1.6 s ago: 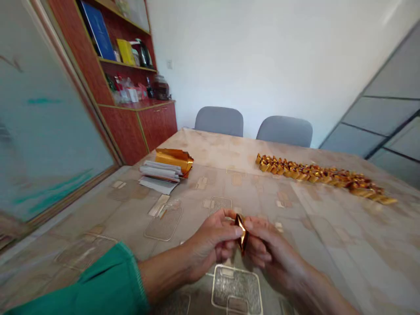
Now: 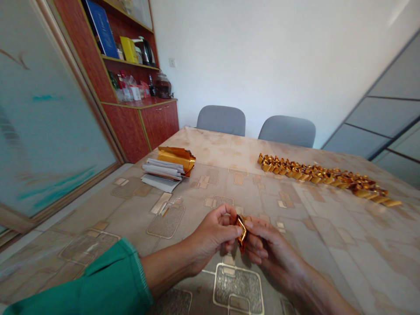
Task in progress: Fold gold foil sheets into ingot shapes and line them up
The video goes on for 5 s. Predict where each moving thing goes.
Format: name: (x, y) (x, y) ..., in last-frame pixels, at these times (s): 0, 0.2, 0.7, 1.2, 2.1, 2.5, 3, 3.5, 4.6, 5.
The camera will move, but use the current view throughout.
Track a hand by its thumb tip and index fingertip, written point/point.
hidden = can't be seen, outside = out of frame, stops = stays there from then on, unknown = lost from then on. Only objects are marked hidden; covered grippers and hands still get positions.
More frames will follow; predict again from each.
folded gold foil ingot: (241, 232) (242, 231) (239, 231) (237, 223) (240, 230) (239, 226) (240, 233) (238, 231) stops
left hand: (248, 231)/(236, 220) (248, 234)/(237, 220) (246, 234)/(236, 220) (237, 213)/(236, 210) (244, 232)/(245, 211) (242, 223)/(239, 209) (247, 228)/(243, 219) (244, 221)/(242, 219) (244, 225)/(243, 218) (246, 227)/(243, 218)
right hand: (246, 222)/(250, 237) (247, 221)/(251, 237) (246, 223)/(243, 227) (247, 224)/(243, 220) (252, 220)/(244, 231) (248, 232)/(241, 229) (246, 228)/(237, 228) (245, 226)/(235, 227) (244, 223)/(236, 225) (245, 223)/(240, 226)

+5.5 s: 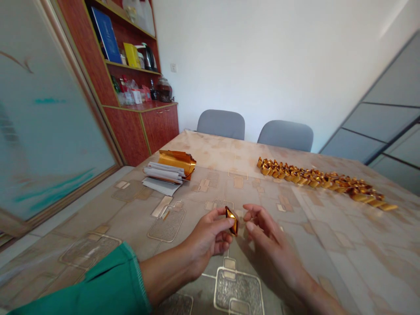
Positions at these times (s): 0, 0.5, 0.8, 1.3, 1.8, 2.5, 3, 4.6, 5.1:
folded gold foil ingot: (232, 220) (238, 221) (240, 222) (240, 223) (241, 223) (281, 199) (348, 210) hidden hidden
left hand: (238, 220)/(232, 215) (233, 219)/(231, 215) (233, 215)/(232, 214) (231, 215)/(234, 216) (232, 215)/(234, 215) (238, 221)/(236, 218) (239, 224)/(238, 221) (196, 162)/(200, 160) unknown
right hand: (247, 224)/(243, 211) (239, 232)/(234, 222) (237, 236)/(235, 223) (236, 238)/(231, 220) (242, 235)/(232, 217) (283, 207)/(279, 202) (346, 214)/(347, 212) (284, 205)/(272, 201) (258, 215)/(251, 211)

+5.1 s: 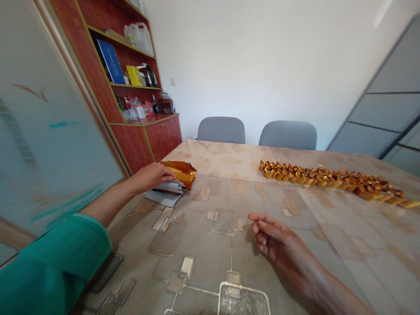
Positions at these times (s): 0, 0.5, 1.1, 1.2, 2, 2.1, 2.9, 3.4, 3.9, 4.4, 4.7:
gold foil sheet: hidden (176, 169) (231, 201) (245, 213) (255, 228) (251, 218) (258, 258) (257, 251) (254, 248) stops
right hand: (259, 223)/(253, 218) (272, 210)/(251, 211) (272, 206)/(248, 216) (277, 204)/(249, 213) (268, 223)/(264, 218) (266, 225)/(266, 222) (288, 293)/(269, 280) (276, 250)/(281, 265) (272, 240)/(277, 250) stops

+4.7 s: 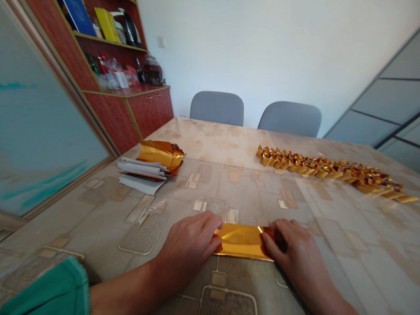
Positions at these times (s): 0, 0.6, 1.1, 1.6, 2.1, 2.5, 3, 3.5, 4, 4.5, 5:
left hand: (216, 232)/(216, 235) (236, 260)/(250, 258) (235, 261)/(253, 264) (231, 267)/(243, 264) (203, 262)/(220, 265) (207, 261)/(225, 262) (225, 259)/(226, 258) (222, 259)/(225, 254) (218, 244)/(214, 245) (216, 238)/(211, 241) (215, 238)/(213, 238)
right hand: (265, 234)/(270, 241) (266, 233)/(267, 229) (261, 266)/(250, 258) (276, 284)/(263, 268) (253, 301)/(247, 263) (272, 293)/(261, 270) (254, 265)/(254, 269) (238, 258)/(237, 268) (239, 251)/(240, 265) (238, 246)/(243, 261) (237, 243)/(244, 258)

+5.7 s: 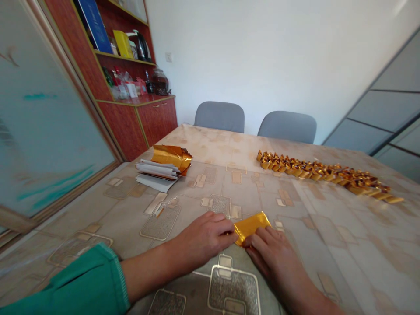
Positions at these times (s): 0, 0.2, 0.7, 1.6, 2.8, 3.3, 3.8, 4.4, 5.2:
gold foil sheet: (250, 227) (251, 227) (250, 229) (253, 229) (253, 223) (247, 233) (252, 259) (239, 229) (236, 228)
left hand: (235, 244)/(239, 240) (236, 263)/(245, 244) (227, 281)/(244, 242) (224, 266)/(246, 237) unknown
right hand: (247, 242)/(247, 250) (247, 245)/(246, 250) (247, 246)/(248, 255) (246, 245)/(249, 257) (256, 228)/(258, 241) (261, 231)/(258, 236) (268, 259)/(267, 267) (254, 246)/(242, 246) (241, 236)/(243, 248)

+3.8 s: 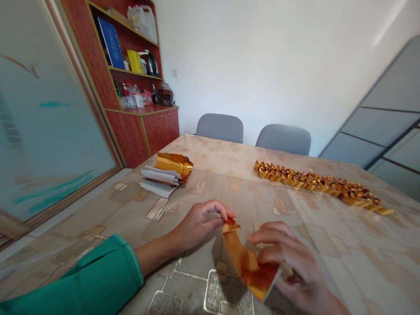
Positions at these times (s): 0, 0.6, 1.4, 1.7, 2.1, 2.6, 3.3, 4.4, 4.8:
gold foil sheet: (246, 261) (236, 234) (233, 233) (233, 235) (233, 235) (235, 234) (239, 233) (237, 234) (244, 232)
left hand: (227, 220)/(226, 222) (225, 231)/(233, 234) (216, 245)/(214, 246) (214, 244)/(211, 246) (214, 243)/(213, 242) (227, 254)/(228, 252) (216, 257)/(225, 254) (210, 256)/(223, 252) (238, 250)/(236, 251)
right hand: (261, 260)/(260, 267) (250, 252)/(238, 252) (238, 242)/(240, 254) (238, 242)/(240, 251) (237, 243)/(241, 251) (237, 244)/(243, 251) (243, 266)/(238, 253) (243, 265)/(238, 255) (246, 259)/(239, 249)

